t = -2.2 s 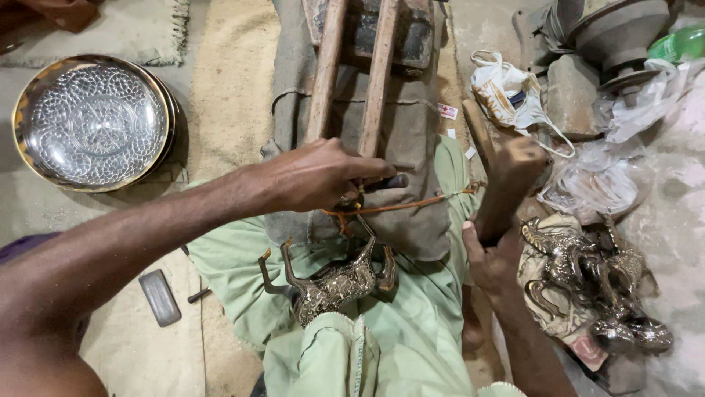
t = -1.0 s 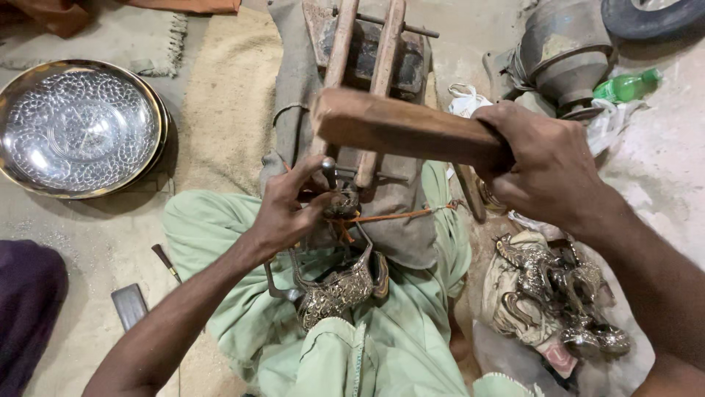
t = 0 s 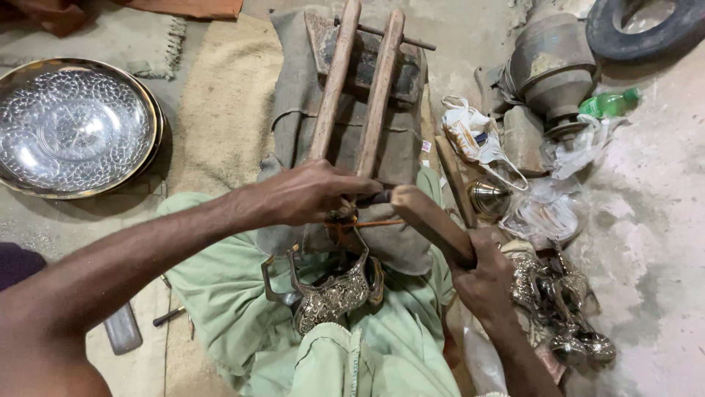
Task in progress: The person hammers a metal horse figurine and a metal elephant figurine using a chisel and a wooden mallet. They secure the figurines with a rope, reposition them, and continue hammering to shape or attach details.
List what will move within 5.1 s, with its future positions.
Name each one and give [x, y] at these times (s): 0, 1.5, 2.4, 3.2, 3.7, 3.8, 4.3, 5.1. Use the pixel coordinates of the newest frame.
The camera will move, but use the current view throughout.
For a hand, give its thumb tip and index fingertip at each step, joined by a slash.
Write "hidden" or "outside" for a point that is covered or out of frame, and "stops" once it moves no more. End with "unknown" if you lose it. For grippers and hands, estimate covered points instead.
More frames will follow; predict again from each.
wooden mallet stick: [437, 228] [450, 137] [444, 125] [385, 250] [385, 247] [382, 248] [431, 218] [446, 201]
black-handled chisel: [374, 198] [352, 176] [316, 186] [298, 223] [294, 231] [285, 230] [354, 183] [378, 193]
engraved metal horse figurine: [333, 296] [333, 296] [333, 296] [342, 311] [353, 315] stops
left hand: [346, 216]/[381, 187] [326, 196]/[359, 160] [327, 201]/[314, 172] [323, 245]/[298, 210] [325, 242]/[283, 218] [316, 239]/[275, 212] [347, 209]/[354, 164] [352, 215]/[382, 180]
right hand: [445, 252]/[465, 231] [486, 180]/[476, 153] [438, 130]/[427, 92] [375, 306]/[369, 277] [377, 301]/[366, 275] [375, 300]/[366, 273] [425, 264]/[441, 232] [457, 238]/[475, 207]

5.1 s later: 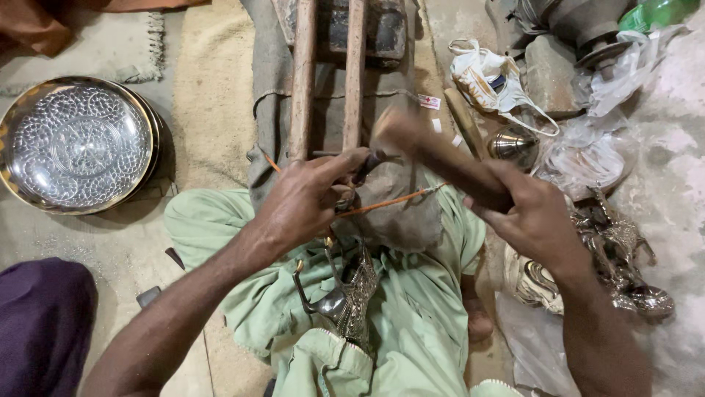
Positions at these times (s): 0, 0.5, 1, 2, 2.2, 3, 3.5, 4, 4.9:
wooden mallet stick: [449, 163] [459, 198] [440, 230] [460, 121] [415, 111] [376, 97] [451, 170] [496, 207] [550, 115]
black-handled chisel: [366, 168] [378, 182] [376, 204] [340, 168] [315, 165] [311, 176] [351, 180] [362, 203] [355, 178]
left hand: [342, 195]/[367, 153] [347, 206]/[380, 167] [354, 203]/[394, 195] [325, 193]/[341, 146] [319, 192]/[309, 143] [310, 198]/[299, 158] [331, 206]/[350, 171] [337, 224]/[371, 186] [333, 194]/[363, 159]
right hand: [465, 203]/[484, 165] [449, 238]/[471, 214] [435, 255]/[462, 233] [483, 164]/[476, 126] [492, 130]/[469, 90] [472, 131]/[451, 79] [504, 196]/[505, 153] [479, 215]/[501, 201] [498, 150]/[513, 127]

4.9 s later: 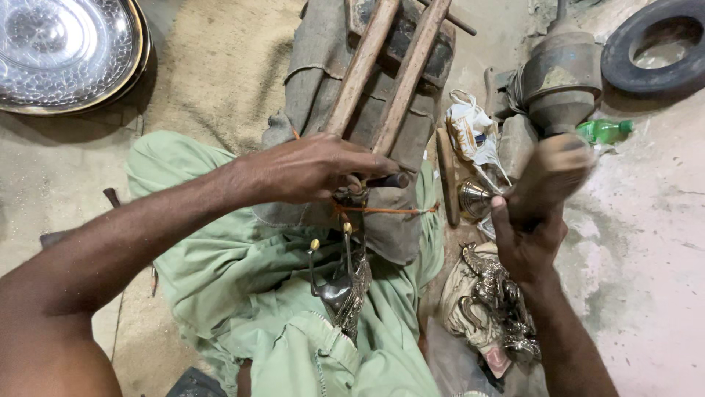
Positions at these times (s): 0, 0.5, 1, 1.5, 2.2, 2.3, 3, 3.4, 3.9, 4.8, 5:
wooden mallet stick: [548, 182] [456, 128] [479, 94] [476, 104] [469, 171] [497, 181] [468, 208] [497, 156] [456, 114] [390, 54] [417, 69]
black-handled chisel: [384, 181] [358, 157] [315, 163] [328, 167] [363, 170] [369, 173] [373, 192] [366, 163] [346, 156] [305, 157] [293, 159]
left hand: [354, 189]/[401, 166] [335, 176]/[357, 138] [338, 181]/[306, 139] [338, 177]/[322, 151] [351, 185]/[371, 153] [353, 190]/[374, 155] [351, 211]/[384, 179] [346, 179]/[375, 152] [329, 174]/[352, 145] [326, 180]/[301, 148] [317, 171]/[283, 136]
right hand: [495, 196]/[517, 182] [525, 154]/[523, 110] [488, 108]/[466, 64] [481, 119]/[465, 72] [520, 185]/[521, 156] [521, 196]/[526, 168] [512, 200]/[521, 187] [524, 177]/[540, 145] [523, 145]/[515, 97] [412, 68]/[380, 21] [412, 80]/[386, 49]

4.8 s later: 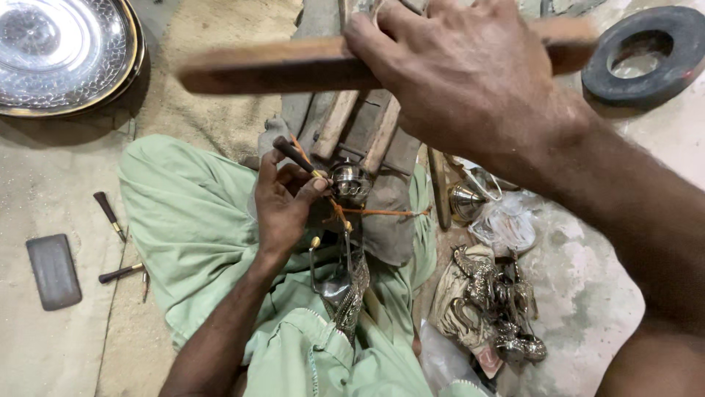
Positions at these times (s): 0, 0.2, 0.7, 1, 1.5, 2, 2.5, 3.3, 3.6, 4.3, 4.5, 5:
wooden mallet stick: [386, 61] [411, 75] [377, 204] [346, 199] [434, 215] [441, 217] [445, 205] [472, 185] [430, 228] [418, 247] [425, 261] [437, 227]
black-handled chisel: [301, 160] [289, 162] [296, 188] [301, 213] [318, 284] [322, 149] [379, 153] [397, 172] [402, 187] [402, 204] [405, 205] [410, 194]
engraved metal horse figurine: [347, 289] [347, 289] [344, 290] [336, 301] [358, 296] [359, 294] [366, 290] stops
left hand: [321, 183]/[297, 151] [312, 173]/[280, 140] [382, 364]/[401, 351] [374, 370]/[404, 345] [334, 330]/[283, 224] [337, 180]/[332, 133] [368, 179]/[386, 131] [373, 184]/[405, 161] [376, 191]/[416, 170] [391, 215]/[412, 202] [396, 209]/[417, 202] [386, 191]/[424, 185]
right hand: [406, 74]/[377, 29] [406, 85]/[381, 56] [364, 277]/[361, 221] [343, 287]/[335, 227] [413, 255]/[400, 229] [415, 269]/[403, 238] [411, 236]/[421, 205] [449, 240]/[467, 201] [418, 258]/[441, 238] [410, 275]/[428, 264] [406, 277]/[428, 267] [422, 252]/[444, 236]

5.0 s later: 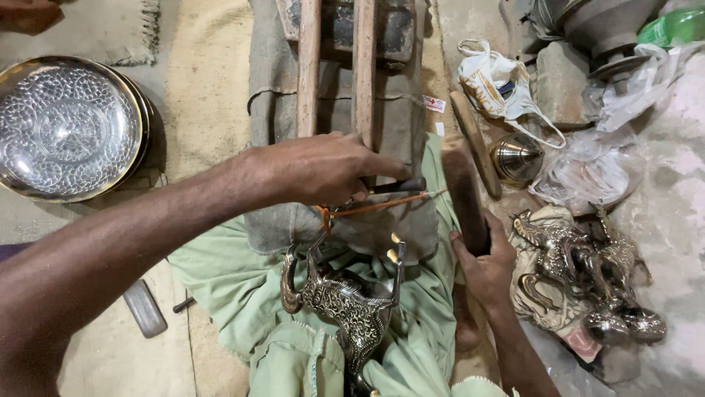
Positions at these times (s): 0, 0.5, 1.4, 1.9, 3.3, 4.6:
wooden mallet stick: [466, 204] [537, 171] [442, 57] [498, 116] [488, 231] [483, 175]
black-handled chisel: [394, 187] [388, 175] [333, 170] [332, 183] [390, 201] [389, 174]
left hand: [366, 191]/[411, 172] [361, 183]/[402, 161] [332, 197]/[325, 151] [334, 199]/[315, 156] [368, 205]/[404, 192] [363, 200]/[395, 162]
right hand: [453, 235]/[478, 212] [476, 215]/[500, 188] [521, 113]/[499, 63] [528, 116]/[508, 81] [454, 253]/[487, 229] [492, 207]/[510, 178]

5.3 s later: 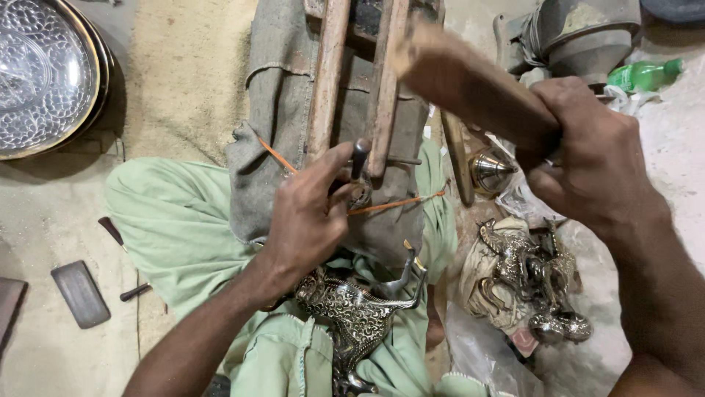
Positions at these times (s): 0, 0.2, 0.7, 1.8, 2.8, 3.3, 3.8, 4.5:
wooden mallet stick: [479, 94] [462, 133] [469, 149] [511, 242] [467, 218] [539, 194] [483, 129] [457, 123]
black-handled chisel: [358, 162] [354, 176] [381, 162] [403, 201] [407, 194] [400, 181] [374, 158] [348, 158]
left hand: [341, 192]/[355, 142] [348, 196]/[350, 151] [359, 190]/[388, 144] [379, 209]/[420, 193] [380, 194]/[421, 185] [370, 191]/[415, 168] [349, 186]/[378, 137] [339, 185]/[348, 136]
right hand: [534, 139]/[528, 100] [540, 139]/[521, 93] [470, 201]/[500, 165] [445, 255]/[470, 242] [451, 242]/[476, 230] [484, 214]/[512, 195] [513, 168]/[522, 136] [502, 156]/[517, 107]

